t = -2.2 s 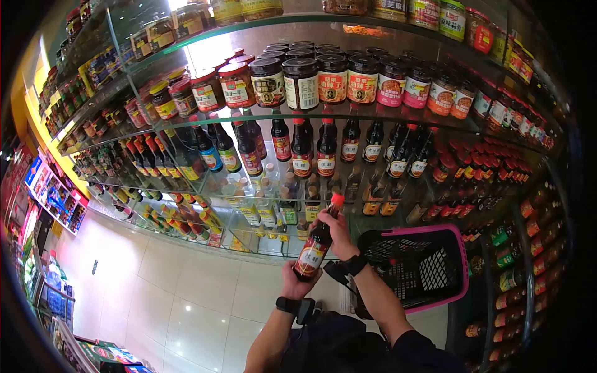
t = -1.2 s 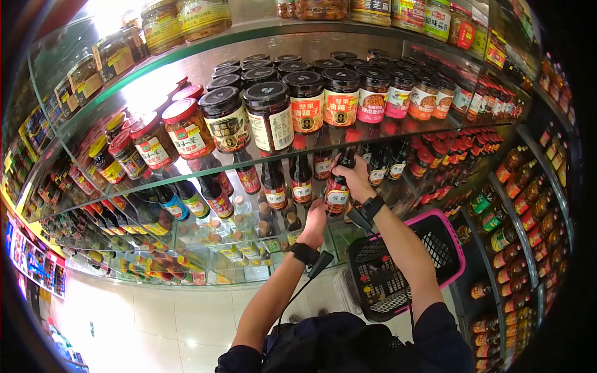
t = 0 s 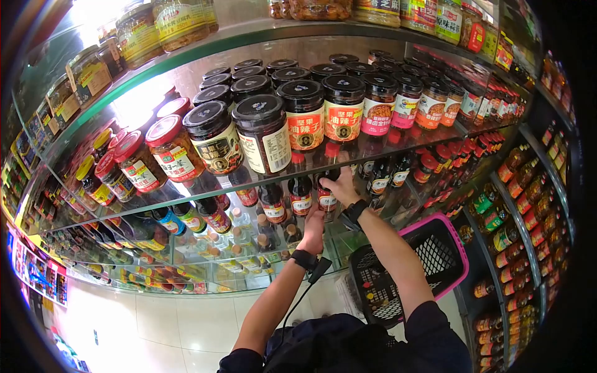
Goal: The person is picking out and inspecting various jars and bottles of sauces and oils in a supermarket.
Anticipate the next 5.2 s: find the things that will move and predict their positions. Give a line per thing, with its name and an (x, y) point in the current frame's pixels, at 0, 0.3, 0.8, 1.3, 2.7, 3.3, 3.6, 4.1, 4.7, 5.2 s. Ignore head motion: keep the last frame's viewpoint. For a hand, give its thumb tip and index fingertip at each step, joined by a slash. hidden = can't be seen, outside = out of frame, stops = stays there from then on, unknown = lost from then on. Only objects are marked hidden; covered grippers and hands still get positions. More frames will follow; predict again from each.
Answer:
clear bottle with yellow cap and label: hidden hidden hidden hidden (378, 292) (378, 292) (381, 289) (387, 283) (429, 259) (425, 267)
left hand: (323, 210)/(323, 201) (321, 209)/(320, 200) (315, 216)/(317, 210) (294, 270)/(296, 276) (365, 349)/(367, 354) (389, 317)/(391, 320) (389, 306)/(393, 307) (400, 297)/(399, 297) (416, 270)/(418, 268) (420, 276)/(426, 270)
right hand: (323, 177)/(330, 155) (322, 177)/(336, 150) (338, 184)/(353, 155) (373, 257)/(378, 258) (435, 308)/(440, 310) (403, 288)/(404, 282) (381, 287)/(381, 281) (394, 280)/(395, 278) (461, 227)/(459, 230) (451, 233)/(450, 235)

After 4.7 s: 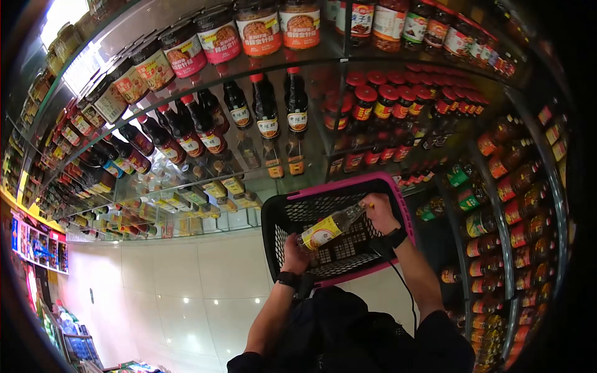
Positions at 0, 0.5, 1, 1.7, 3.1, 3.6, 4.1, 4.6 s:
clear bottle with yellow cap and label: (330, 228) (321, 234) (311, 247) (376, 279) (460, 201) (446, 169) (431, 151) (424, 142)
left hand: (297, 235)/(305, 234) (296, 243)/(312, 239) (284, 259)/(302, 254) (375, 278)/(377, 278) (460, 178)/(461, 184) (453, 150)/(452, 153) (438, 129)/(443, 133) (431, 128)/(435, 130)
right hand: (367, 196)/(366, 200) (352, 201)/(349, 203) (347, 226)/(341, 224) (421, 271)/(420, 271) (493, 177)/(489, 179) (472, 147)/(471, 146) (452, 129)/(452, 127) (448, 119)/(447, 119)

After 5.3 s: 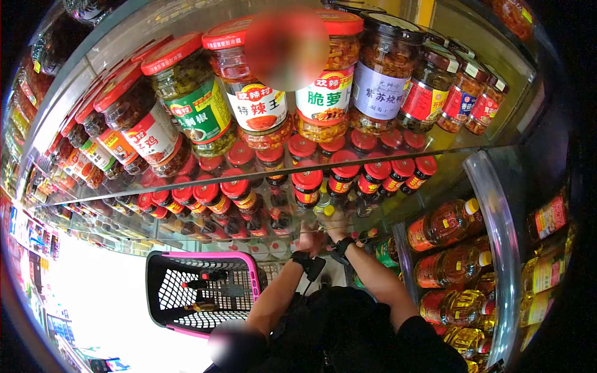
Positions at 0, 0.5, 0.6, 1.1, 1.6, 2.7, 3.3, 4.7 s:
clear bottle with yellow cap and label: (324, 214) (324, 218) (328, 226) stops
left hand: (304, 217)/(318, 215) (299, 219)/(312, 216) (297, 223)/(309, 220) (301, 259)/(310, 263) (334, 316)/(333, 318) (238, 366)/(244, 365) (159, 347)/(161, 348) (134, 312)/(136, 312)
right hand: (318, 211)/(324, 208) (319, 216)/(325, 212) (321, 222)/(329, 218) (340, 271)/(340, 268) (356, 324)/(356, 322) outside (208, 366)/(207, 366) (180, 301)/(184, 297)

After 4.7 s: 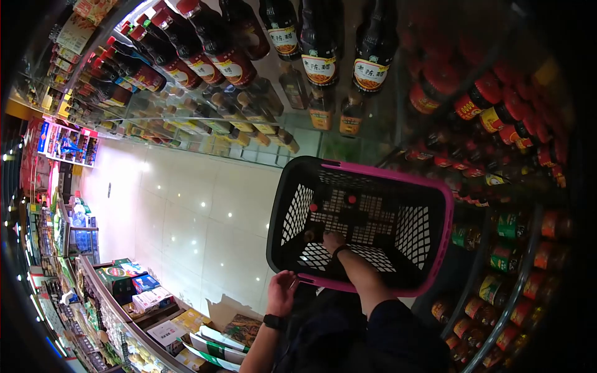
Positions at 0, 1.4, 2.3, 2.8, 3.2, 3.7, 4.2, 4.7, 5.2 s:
curvy yellow oil bottle: (318, 237) (336, 266) (222, 269) (178, 254) (144, 226) (134, 205) (103, 183) (88, 168) (76, 135)
left hand: (279, 273)/(286, 271) (290, 292)/(313, 291) (174, 279)/(188, 279) (141, 261)/(149, 258) (109, 231)/(115, 227) (105, 210)/(110, 206) (78, 188)/(81, 185) (69, 178)/(71, 171) (58, 144)/(60, 139)
right hand: (325, 239)/(328, 233) (381, 273)/(375, 280) (223, 280)/(223, 284) (165, 242)/(165, 246) (116, 204)/(117, 208) (98, 182)/(100, 186) (73, 168)/(74, 171) (63, 148)/(64, 151) (56, 116)/(57, 120)

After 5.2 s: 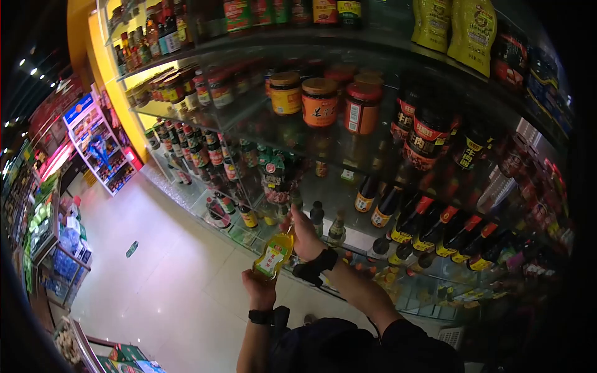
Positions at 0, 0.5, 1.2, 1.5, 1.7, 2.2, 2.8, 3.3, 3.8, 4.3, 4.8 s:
curvy yellow oil bottle: (274, 256) (318, 198) (339, 177) (336, 174) (337, 175) (336, 176) (336, 176) (336, 176) (336, 176) (336, 176) hidden
left hand: (250, 266)/(261, 258) (293, 203)/(305, 201) (311, 178)/(320, 183) (310, 175)/(320, 179) (309, 173)/(320, 178) (307, 179)/(314, 184) (285, 194)/(296, 194) (295, 231)/(304, 234) (399, 325)/(403, 329) (458, 356)/(458, 360) (507, 334)/(507, 338)
right hand: (294, 204)/(290, 214) (325, 141)/(325, 145) (334, 133)/(332, 136) (330, 129)/(329, 132) (331, 133)/(330, 135) (318, 142)/(327, 116) (286, 183)/(287, 160) (347, 247)/(356, 235) (435, 353)/(437, 349) outside unknown

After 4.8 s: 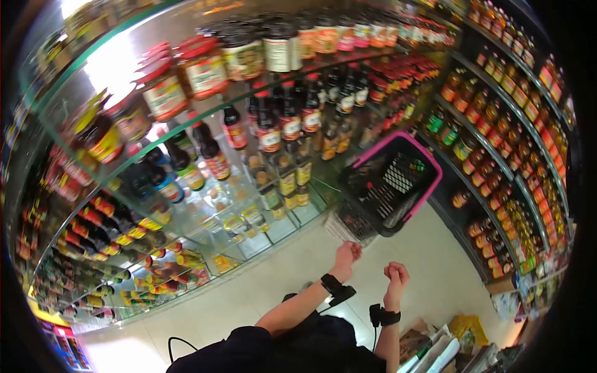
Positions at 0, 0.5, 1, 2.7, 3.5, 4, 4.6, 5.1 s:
dark vinegar bottle with white label: (372, 190) (372, 190) (372, 190) (379, 184) (396, 167) (391, 184) (381, 171) (355, 123)
left hand: (351, 240)/(357, 245) (373, 201)/(377, 203) (379, 185)/(382, 186) (404, 175)/(404, 175) (403, 155)/(408, 155) (400, 180)/(404, 178) (397, 171)/(400, 164) (375, 132)/(377, 133)
right hand: (393, 266)/(391, 264) (426, 204)/(424, 203) (418, 179)/(416, 179) (388, 164)/(394, 165) (418, 115)/(422, 119) (411, 139)/(412, 142) (404, 118)/(405, 122) (387, 80)/(388, 84)

